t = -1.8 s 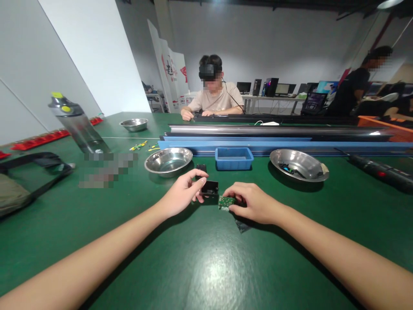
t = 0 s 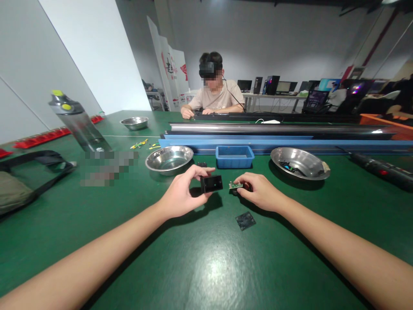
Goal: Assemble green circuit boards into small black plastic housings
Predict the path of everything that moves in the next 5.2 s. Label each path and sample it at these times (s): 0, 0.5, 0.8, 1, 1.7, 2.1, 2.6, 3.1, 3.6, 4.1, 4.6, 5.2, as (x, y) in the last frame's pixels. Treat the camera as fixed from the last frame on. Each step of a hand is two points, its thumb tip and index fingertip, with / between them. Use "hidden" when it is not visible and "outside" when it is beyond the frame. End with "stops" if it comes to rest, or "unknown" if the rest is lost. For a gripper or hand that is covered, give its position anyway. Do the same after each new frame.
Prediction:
black plastic housing with white lettering: (212, 183) (210, 183) (210, 183) (210, 184) (207, 183) (217, 196) (220, 193) (218, 191) (213, 192) (212, 192) (213, 189) (211, 183)
small green circuit board: (236, 186) (237, 186) (235, 186) (234, 186) (236, 184) (238, 179) (239, 177) (241, 178) (238, 180) (238, 190) (239, 189) (239, 177)
left hand: (210, 192)/(207, 180) (211, 191)/(211, 181) (210, 190)/(211, 180) (209, 191)/(207, 181) (210, 192)/(200, 183) (217, 204)/(215, 192) (218, 203)/(225, 184) (209, 194)/(216, 198) (214, 201)/(217, 186) (214, 201)/(218, 187) (213, 195)/(215, 187) (212, 191)/(212, 182)
right hand: (238, 190)/(233, 188) (241, 189)/(234, 188) (238, 190)/(233, 189) (236, 189)/(234, 189) (239, 188)/(236, 185) (240, 183)/(240, 176) (238, 182)/(241, 176) (242, 173)/(236, 171) (236, 180)/(238, 180) (238, 180)/(243, 189) (243, 194)/(231, 188) (238, 184)/(240, 176)

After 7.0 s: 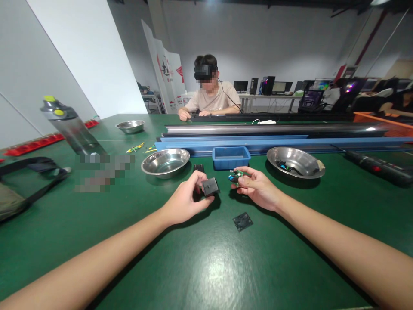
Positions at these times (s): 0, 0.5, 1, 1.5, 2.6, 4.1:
black plastic housing with white lettering: (210, 187) (221, 180) (223, 185) (222, 185) (222, 184) (223, 191)
small green circuit board: (236, 178) (234, 174) (231, 184) (227, 184) (228, 185) hidden
left hand: (213, 197)/(208, 187) (226, 189)/(220, 176) (231, 192)/(227, 181) (229, 192)/(227, 181) (228, 192)/(228, 181) (232, 195)/(235, 182)
right hand: (238, 180)/(236, 171) (233, 181)/(236, 169) (231, 190)/(224, 179) (232, 188)/(229, 184) (233, 186)/(232, 187) (233, 195)/(231, 199)

